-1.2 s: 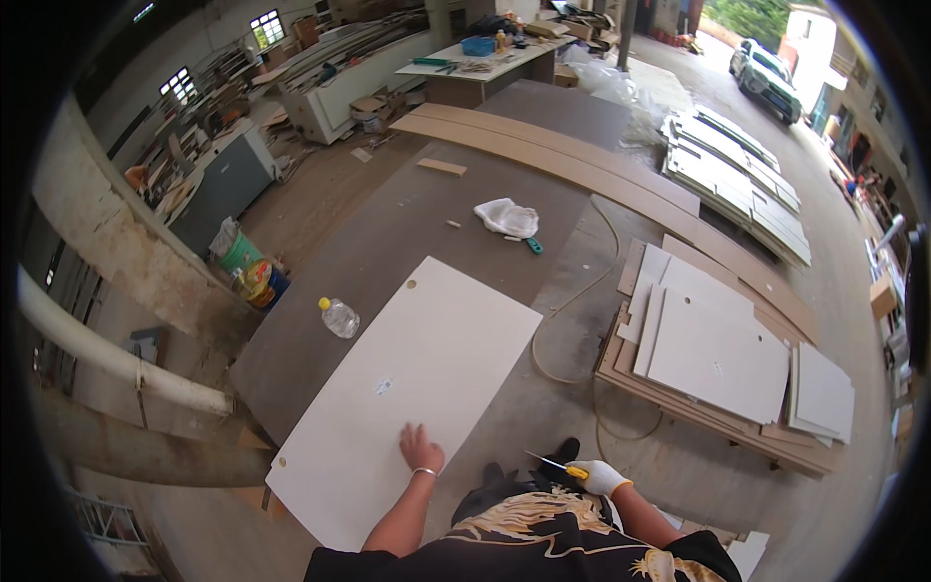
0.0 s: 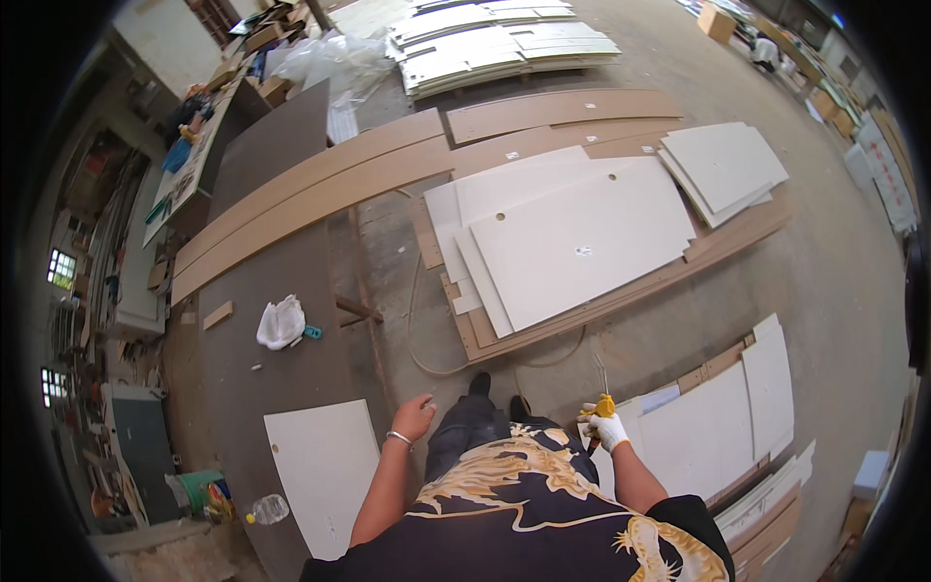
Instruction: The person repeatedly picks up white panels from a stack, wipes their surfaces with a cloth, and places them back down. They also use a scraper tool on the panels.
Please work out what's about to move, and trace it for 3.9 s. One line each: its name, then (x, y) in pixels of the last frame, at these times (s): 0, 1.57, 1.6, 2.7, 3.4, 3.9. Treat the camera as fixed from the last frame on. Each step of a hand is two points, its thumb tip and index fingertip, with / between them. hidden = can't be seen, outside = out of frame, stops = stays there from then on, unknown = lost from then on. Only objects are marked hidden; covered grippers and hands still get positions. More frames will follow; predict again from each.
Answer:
yellow air blow gun: (605, 404) (578, 410) (579, 409) (602, 407) (587, 402) (574, 403)
left hand: (435, 407)/(431, 396) (197, 448)/(203, 444) (202, 461)/(206, 450) (232, 480)/(230, 471) (302, 487)/(310, 476) outside
right hand: (587, 420)/(584, 407) (562, 417)/(561, 405) (564, 416)/(562, 403) (583, 418)/(583, 407) (573, 412)/(574, 400) (560, 411)/(560, 402)

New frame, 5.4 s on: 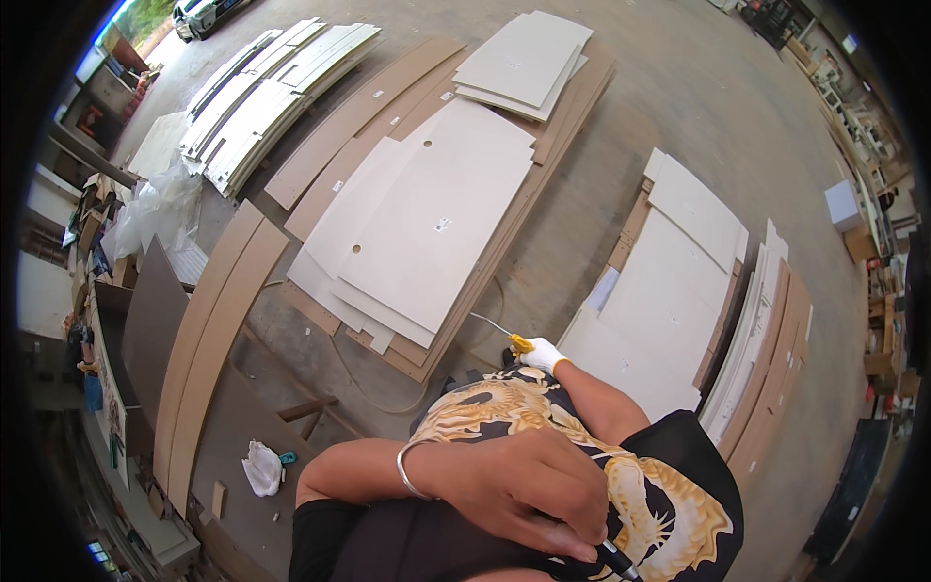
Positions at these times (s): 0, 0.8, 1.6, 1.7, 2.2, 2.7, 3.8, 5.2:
yellow air blow gun: (521, 343) (527, 348) (526, 356) (527, 358) (529, 364) (530, 374) (528, 370) (553, 256)
left hand: (582, 556)/(595, 540) (568, 566)/(582, 551) outside/(554, 571) outside/(554, 574) outside outside outside/(490, 574) (430, 346)/(422, 354)
right hand: (516, 357)/(513, 353) (520, 360)/(516, 354) (522, 369)/(518, 362) (522, 371)/(518, 363) (523, 376)/(519, 368) (523, 383)/(521, 376) (523, 376)/(519, 369) (544, 272)/(551, 281)

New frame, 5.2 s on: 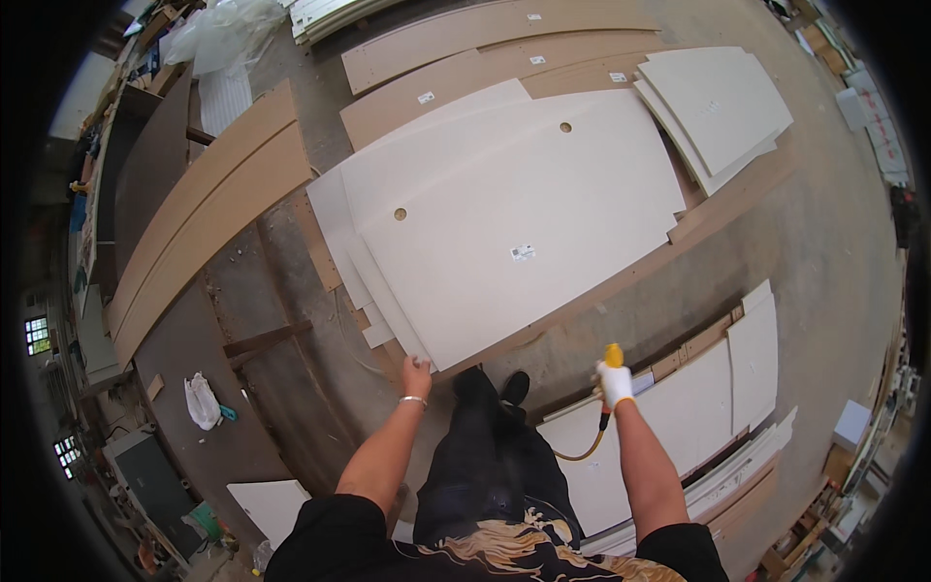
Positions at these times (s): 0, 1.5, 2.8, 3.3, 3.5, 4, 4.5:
yellow air blow gun: (612, 356) (616, 341) (375, 489) (374, 502) (374, 495) (499, 464) (692, 427)
white panel with two hinge holes: (516, 233) (449, 373) (344, 575) outside (354, 560) (337, 567) (302, 539)
left hand: (429, 358)/(417, 357) (391, 462)/(397, 467) outside outside outside outside (355, 528)/(333, 529)
right hand: (592, 367)/(592, 379) (601, 342)/(598, 355) (379, 499)/(371, 491) (383, 516)/(364, 500) (384, 510)/(365, 492) (479, 472)/(474, 460) (680, 412)/(677, 411)

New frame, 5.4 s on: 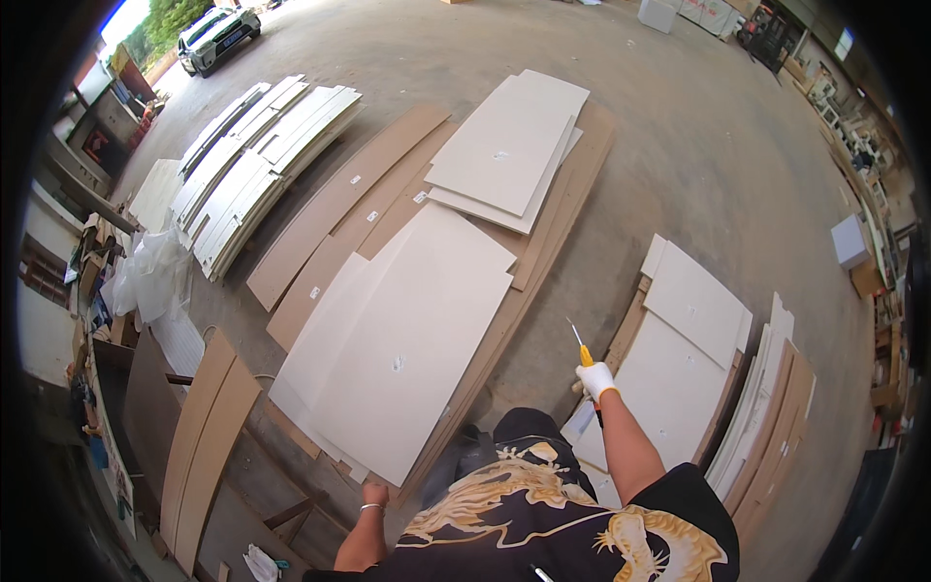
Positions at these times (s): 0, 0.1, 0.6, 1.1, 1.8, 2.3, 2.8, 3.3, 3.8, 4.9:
yellow air blow gun: (585, 356) (566, 355) (546, 319) (529, 386) (497, 444) (553, 364) (544, 386) (506, 337) (408, 369) outside
plain white panel: (407, 352) (407, 352) (403, 358) (420, 367) (426, 362) (420, 376) (412, 415) (425, 450) (386, 518) outside
left hand: (386, 485)/(388, 486) (388, 481)/(390, 483) (455, 413)/(453, 416) (418, 481)/(410, 492) (443, 467)/(439, 480) (412, 500)/(427, 503) (412, 543)/(425, 543) outside/(465, 581) outside outside
right hand: (574, 372)/(575, 380) (566, 369)/(569, 372) (546, 328)/(551, 330) (530, 366)/(533, 364) (500, 439)/(506, 436) (540, 391)/(547, 392) (543, 391)/(548, 387) (495, 348)/(492, 354) (406, 390)/(402, 388) outside

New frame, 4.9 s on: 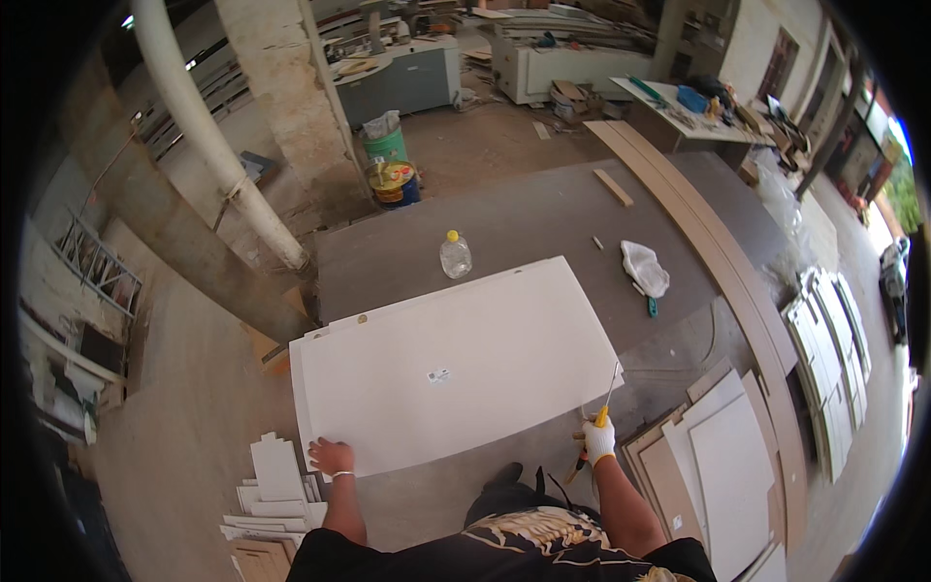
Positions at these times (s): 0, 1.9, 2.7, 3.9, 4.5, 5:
yellow air blow gun: (601, 418) (625, 577) (631, 559) outside (679, 557) (699, 475)
plain white panel: (451, 367) (440, 290) stops
plain white panel: (732, 477) (745, 477) (718, 490) (690, 484) (673, 484) (575, 409)
left hand: (340, 444)/(325, 439) (678, 436)/(672, 416) (621, 495)/(606, 496) (597, 454)/(575, 458) (528, 485)/(516, 492) (388, 470)/(394, 479)
right hand: (587, 423)/(591, 417) (628, 575)/(624, 578) (631, 554)/(625, 558) (653, 580)/(650, 579) (676, 547)/(671, 543) (684, 466)/(679, 465)

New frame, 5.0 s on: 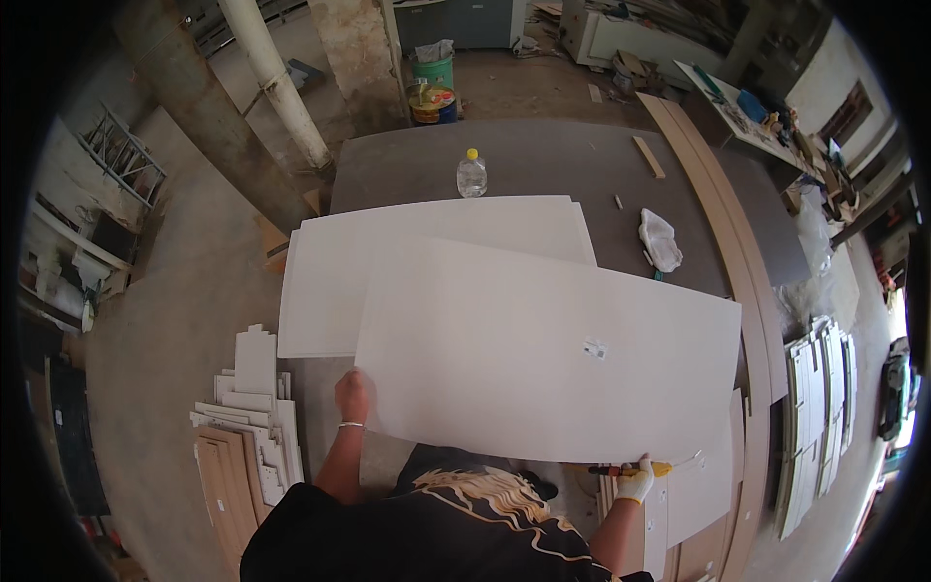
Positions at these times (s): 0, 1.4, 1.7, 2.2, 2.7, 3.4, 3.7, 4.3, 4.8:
yellow air blow gun: (659, 469) (495, 428) (521, 450) (541, 479) (568, 558) outside outside outside outside
plain white panel: (550, 349) (439, 270) (443, 264) (469, 267) (469, 267) hidden hidden hidden hidden
left hand: (353, 370)/(358, 382) (442, 350)/(445, 319) (459, 352)/(470, 322) (486, 346)/(498, 316) (539, 432)/(549, 415) (603, 563)/(603, 557) outside (654, 570)/(665, 572) (655, 574)/(647, 568)
right hand: (648, 454)/(643, 451) (505, 433)/(506, 430) (528, 454)/(529, 450) (539, 487)/(540, 477) (564, 565)/(562, 559) outside outside outside outside

